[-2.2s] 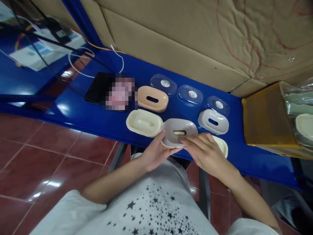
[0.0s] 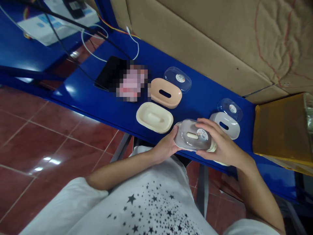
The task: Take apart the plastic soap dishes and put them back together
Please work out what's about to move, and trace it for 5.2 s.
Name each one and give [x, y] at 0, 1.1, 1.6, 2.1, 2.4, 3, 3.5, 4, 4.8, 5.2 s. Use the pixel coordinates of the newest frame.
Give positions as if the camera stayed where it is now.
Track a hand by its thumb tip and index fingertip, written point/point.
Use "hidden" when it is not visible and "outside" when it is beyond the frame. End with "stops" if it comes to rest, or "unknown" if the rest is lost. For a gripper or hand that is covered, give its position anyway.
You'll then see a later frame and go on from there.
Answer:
cream soap dish base: [192, 136] [201, 102] stops
cream soap dish base: [155, 117] [155, 117] [147, 121] [151, 125] [154, 123] [159, 111] [160, 110] [164, 113] [165, 113] [164, 107]
peach slotted soap tray: [165, 93] [165, 93] [165, 93] [163, 94] [156, 115] [159, 109] [160, 109] [164, 113] [165, 113] [163, 105]
pale gray slotted soap tray: [193, 136] [202, 101] stops
clear lid with sticker: [178, 79] [178, 79] [178, 79] [178, 79] [178, 79] [178, 79] [178, 79] [176, 78] [165, 110] [163, 103]
clear lid with sticker: [194, 134] [203, 99] stops
left hand: [177, 123]/[192, 125] [149, 129]/[150, 122] [139, 124]/[132, 111] [138, 121]/[142, 115] [136, 108]/[149, 109] [140, 100]/[155, 100] [150, 105]/[157, 104] [144, 101]/[160, 103] [144, 101]/[163, 103] [143, 99]/[162, 99]
right hand: [196, 151]/[195, 125] [173, 125]/[172, 106] [155, 138]/[153, 135] [163, 107]/[159, 97] [161, 128]/[151, 120] [168, 124]/[151, 114] [162, 127]/[152, 116] [173, 93]/[174, 68] [168, 126]/[159, 100] [166, 117]/[158, 91]

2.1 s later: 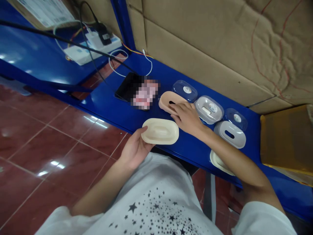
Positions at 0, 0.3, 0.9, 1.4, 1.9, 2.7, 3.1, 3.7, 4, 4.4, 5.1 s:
cream soap dish base: [220, 163] [220, 163] [220, 163] [220, 163] [220, 163] [220, 163] [220, 163] [220, 163] [228, 165] [211, 147] [196, 140]
cream soap dish base: [160, 131] [163, 129] [169, 119] [170, 118] [173, 121] [174, 121] [173, 115] [177, 96] stops
peach slotted soap tray: [172, 103] [166, 121] [169, 117] [169, 117] [173, 120] [174, 120] [172, 113] [177, 95] stops
pale gray slotted soap tray: [230, 134] [230, 134] [230, 134] [230, 134] [230, 134] [230, 134] [230, 134] [230, 134] [230, 134] [230, 134] [209, 138]
clear lid with sticker: [185, 90] [185, 90] [185, 90] [185, 90] [183, 89] [174, 118] [172, 111] [177, 93] stops
left hand: [150, 127]/[152, 121] [149, 115]/[159, 116] [153, 109]/[166, 109] [161, 113]/[167, 112] [156, 110]/[170, 111] [157, 109]/[173, 111] [155, 107]/[171, 108] [162, 115]/[170, 113] [173, 127]/[180, 125] [190, 140]/[195, 137] [186, 125]/[195, 129]
right hand: [171, 114]/[168, 106] [170, 134]/[162, 127] [176, 130]/[162, 121] [171, 133]/[162, 123] [180, 103]/[182, 81] [176, 133]/[169, 109] [174, 124]/[168, 101] [215, 121]/[214, 107] [221, 170]/[220, 162] [198, 161]/[193, 153] [203, 150]/[203, 137]

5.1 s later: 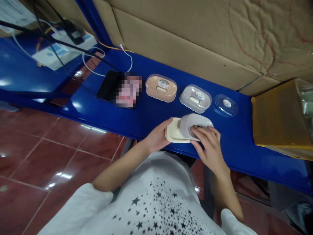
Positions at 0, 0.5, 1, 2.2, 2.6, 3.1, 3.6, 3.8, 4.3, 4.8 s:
cream soap dish base: [178, 131] [180, 129] [179, 128] [180, 130] [178, 129] [179, 130] [179, 129] [183, 130] [219, 122] hidden
pale gray slotted soap tray: [196, 127] [181, 128] [180, 127] [180, 129] [178, 128] [179, 129] [178, 129] [182, 130] [218, 121] [226, 119]
clear lid with sticker: [225, 104] [225, 104] [223, 104] [183, 127] [181, 126] [181, 127] [180, 127] [183, 127] [219, 119] [228, 117]
left hand: [173, 117]/[184, 120] [172, 119]/[179, 120] [171, 117]/[177, 118] [170, 115]/[180, 120] [168, 113]/[181, 119] [170, 113]/[183, 118] [171, 115]/[181, 119] [173, 120]/[178, 114] [171, 130]/[173, 116] [171, 121]/[179, 121]
right hand: [193, 140]/[191, 127] [177, 142]/[171, 132] [213, 118]/[219, 102] [181, 144]/[181, 124] [176, 142]/[175, 123] [178, 142]/[176, 125] [178, 141]/[178, 121] [182, 142]/[181, 121] [209, 130]/[224, 105] [191, 112]/[193, 91]

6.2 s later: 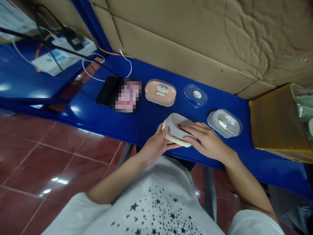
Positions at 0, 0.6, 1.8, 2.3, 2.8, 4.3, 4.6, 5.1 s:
cream soap dish base: [223, 124] [223, 124] [223, 124] [223, 124] [223, 124] hidden [188, 141] [185, 138]
cream soap dish base: [160, 94] [160, 94] [157, 118] [153, 116] [152, 122] stops
peach slotted soap tray: [160, 93] [160, 93] [157, 118] [151, 116] [153, 111] [160, 101] stops
pale gray slotted soap tray: [179, 127] [187, 108] [191, 109] stops
pale gray slotted soap tray: [224, 123] [224, 123] [224, 123] [224, 123] [224, 123] [197, 141] [189, 142] [186, 139]
clear lid with sticker: [161, 91] [161, 91] [164, 91] [169, 87] stops
clear lid with sticker: [226, 121] [226, 121] [226, 121] [226, 121] [226, 121] [200, 137] [216, 123] [222, 111]
left hand: [170, 127]/[173, 121] [169, 150]/[160, 122] [141, 115]/[150, 110] [141, 116]/[147, 111] [151, 130]/[154, 133] [202, 165]/[185, 117] [193, 143]/[188, 126] [172, 125]/[176, 119]
right hand: [183, 139]/[175, 129] [183, 118]/[182, 110] [162, 101]/[162, 84] [152, 124]/[152, 116] [156, 116]/[162, 121] [202, 155]/[201, 117] [208, 134]/[211, 106] [212, 122]/[210, 105]

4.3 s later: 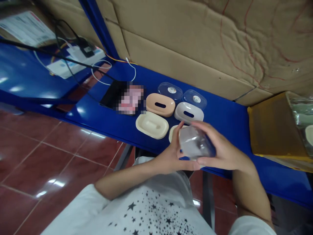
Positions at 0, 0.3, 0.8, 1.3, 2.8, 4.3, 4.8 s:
cream soap dish base: hidden [186, 145] [183, 141] hidden [220, 152] [222, 147] [222, 147]
pale gray slotted soap tray: [194, 144] [187, 145] [185, 142] [177, 146] [222, 129] stops
clear lid with sticker: [197, 140] [214, 127] [221, 116] [220, 112] stops
left hand: [197, 167]/[184, 120] [189, 146]/[186, 130] [170, 127]/[175, 123] unknown
right hand: [199, 158]/[198, 121] [205, 138]/[208, 111] [209, 127]/[208, 110] [178, 164]/[178, 145] [228, 116]/[225, 109] [235, 112]/[232, 108] [237, 112]/[231, 111]

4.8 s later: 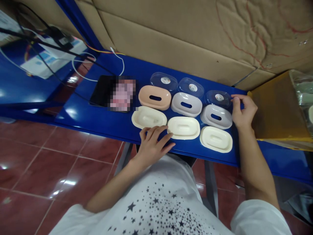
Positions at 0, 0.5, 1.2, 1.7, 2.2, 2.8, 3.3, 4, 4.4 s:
cream soap dish base: [183, 128] [180, 129] [179, 135] [178, 138] [178, 135] [178, 131] [178, 129] [180, 132] [180, 133]
pale gray slotted soap tray: [186, 104] [186, 104] [186, 104] [181, 124] [178, 131] [177, 129] [177, 128] [179, 132] [180, 133]
left hand: [170, 141]/[170, 136] [166, 141]/[172, 139] [174, 130]/[181, 127] [164, 122]/[180, 124] [163, 125]/[178, 125] [162, 124]/[174, 121] [160, 123]/[175, 120] [163, 126]/[173, 121] [164, 126]/[175, 122]
right hand: [236, 98]/[230, 97] [184, 142]/[179, 131] [190, 129]/[184, 116] [192, 132]/[188, 126] [186, 147]/[183, 140] [184, 143]/[179, 139] [185, 143]/[180, 136] [187, 104]/[187, 86] [187, 101]/[188, 82]

